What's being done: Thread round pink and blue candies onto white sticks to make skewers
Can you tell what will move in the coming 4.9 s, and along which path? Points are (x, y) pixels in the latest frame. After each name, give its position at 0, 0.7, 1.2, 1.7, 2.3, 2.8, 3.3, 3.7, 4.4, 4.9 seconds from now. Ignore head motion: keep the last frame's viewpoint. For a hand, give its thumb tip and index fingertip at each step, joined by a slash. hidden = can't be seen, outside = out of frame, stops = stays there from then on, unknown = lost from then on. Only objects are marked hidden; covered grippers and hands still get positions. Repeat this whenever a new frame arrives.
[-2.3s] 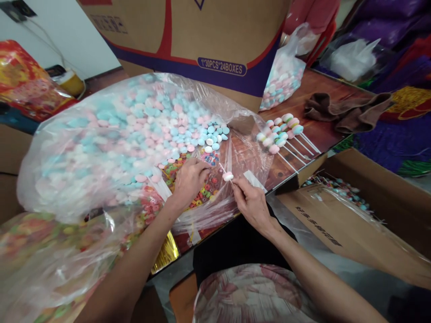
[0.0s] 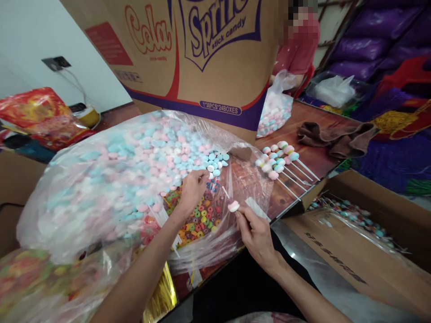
round white candy: hidden hidden (212, 180) (216, 189) (224, 195) (225, 196) (224, 196) (220, 197) (218, 197) (227, 205)
small yellow candy ring: hidden hidden hidden hidden hidden hidden hidden (205, 188) (213, 191) (223, 201)
left hand: (211, 175)/(213, 178) (209, 170)/(215, 168) (217, 183)/(215, 173) (219, 192)/(219, 184) (222, 196)/(227, 190) (207, 191)/(213, 183) (202, 188)/(207, 189) (209, 190)/(208, 187) (218, 190)/(212, 189) (228, 195)/(219, 194)
right hand: (239, 214)/(235, 217) (238, 214)/(233, 216) (238, 213)/(232, 216) (236, 214)/(232, 220) (236, 213)/(237, 222) (238, 210)/(237, 221) (236, 213)/(232, 215) (235, 214)/(228, 210) (235, 214)/(228, 211) (239, 215)/(235, 222)

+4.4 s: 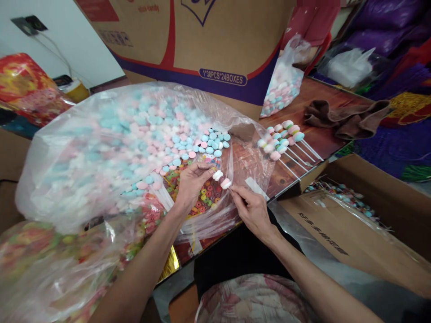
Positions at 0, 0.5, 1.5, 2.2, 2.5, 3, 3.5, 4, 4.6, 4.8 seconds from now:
round white candy: (218, 176) (226, 183) (226, 176) (226, 175) (226, 175) (225, 176) (223, 178) (221, 179) (224, 178) (225, 178)
small yellow candy ring: (212, 170) (222, 179) (223, 172) (223, 171) (223, 172) (223, 173) (221, 174) (218, 176) (222, 175) (223, 175)
round blue candy: hidden hidden hidden hidden hidden (213, 163) (209, 165) (211, 166) (219, 169) (221, 169)
left hand: (217, 168)/(211, 167) (227, 173)/(218, 173) (203, 153)/(206, 146) (214, 152)/(213, 152) (207, 162)/(204, 160) (212, 163)/(210, 162) (209, 168)/(211, 164) (213, 169)/(214, 161) (216, 171)/(223, 164) (218, 171)/(223, 165)
right hand: (234, 192)/(226, 189) (238, 193)/(234, 199) (238, 191)/(233, 192) (238, 191)/(232, 190) (238, 192)/(233, 192) (238, 192)/(233, 191) (236, 192)/(231, 193) (235, 193)/(231, 197) stops

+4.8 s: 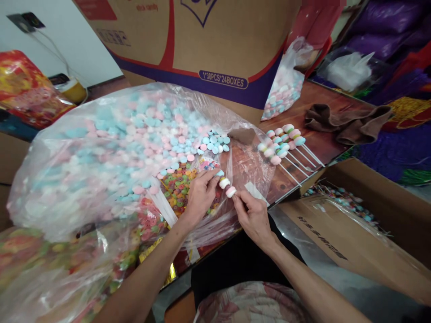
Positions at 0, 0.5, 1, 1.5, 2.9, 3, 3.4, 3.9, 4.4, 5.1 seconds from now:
white skewer stick with pink candy: (230, 191) (228, 191) (245, 180) (297, 147) stops
round white candy: (224, 183) (223, 183) (236, 171) (289, 139) hidden hidden hidden hidden hidden hidden
small yellow candy ring: (222, 179) (221, 179) (233, 168) hidden hidden hidden hidden hidden hidden hidden
round blue candy: (220, 174) (218, 175) (228, 163) (282, 133) hidden hidden hidden hidden hidden hidden
left hand: (218, 176)/(223, 169) (219, 175)/(219, 165) (211, 170)/(209, 162) (175, 172)/(176, 178) (175, 167)/(177, 163) (176, 164)/(174, 160) (181, 161)/(185, 158) (186, 161)/(194, 159) (193, 162)/(194, 159) (189, 159)/(193, 155)
right hand: (237, 196)/(233, 204) (236, 196)/(231, 200) (254, 187)/(245, 190) (305, 152)/(305, 149) (250, 197)/(245, 198) (250, 194)/(249, 199) (237, 190)/(239, 189) (237, 185)/(236, 188) stops

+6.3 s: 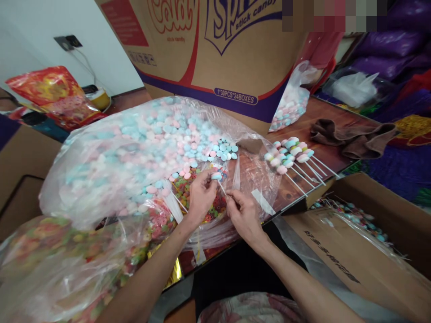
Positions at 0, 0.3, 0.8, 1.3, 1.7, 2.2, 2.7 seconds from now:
white skewer stick: (224, 190) (227, 188) (239, 189) (239, 189) (240, 188) (236, 189) (235, 190)
round blue and white candy: (216, 176) (226, 180) (237, 186) (237, 185) (238, 184) (233, 186) (233, 187)
small orange candy ring: hidden hidden hidden hidden hidden (209, 175) (223, 173)
left hand: (216, 179)/(219, 171) (221, 186)/(231, 177) (201, 176)/(206, 175) (199, 177)/(204, 173) (201, 180)/(202, 182) (212, 172)/(211, 174) (228, 176)/(226, 175)
right hand: (228, 196)/(221, 197) (229, 193)/(224, 197) (244, 195)/(240, 198) (243, 195)/(239, 198) (244, 195)/(239, 196) (242, 197)/(235, 192) (240, 196)/(234, 195)

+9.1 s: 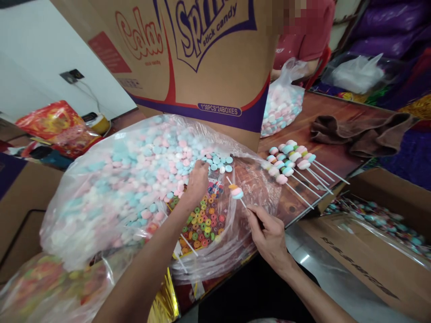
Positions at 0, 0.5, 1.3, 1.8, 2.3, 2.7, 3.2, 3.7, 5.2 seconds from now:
white skewer stick: (241, 200) (240, 203) (227, 214) (228, 215) (216, 224) (198, 239) (176, 262) (161, 260) (231, 206)
round blue and white candy: (237, 194) (235, 196) (220, 209) (222, 208) (210, 217) (191, 233) (169, 254) (156, 252) (225, 202)
small orange candy ring: (234, 188) (232, 189) (216, 205) (217, 205) (205, 213) (185, 230) (164, 249) (152, 248) (221, 199)
round pale blue candy: hidden (201, 176) (202, 192) (204, 194) (194, 199) (173, 216) (160, 235) (142, 245) (216, 195)
left hand: (207, 172)/(213, 171) (210, 181)/(208, 174) (205, 194)/(206, 185) (206, 196)/(207, 187) (196, 203)/(197, 193) (173, 219)/(174, 208) (157, 239)/(158, 224) (141, 256)/(146, 236) (193, 189)/(198, 185)
right hand: (249, 212)/(245, 212) (248, 213)/(243, 214) (237, 223)/(232, 225) (237, 222)/(233, 224) (226, 232)/(221, 231) (206, 250)/(203, 249) (177, 273)/(182, 273) (162, 273)/(169, 278) (239, 211)/(239, 216)

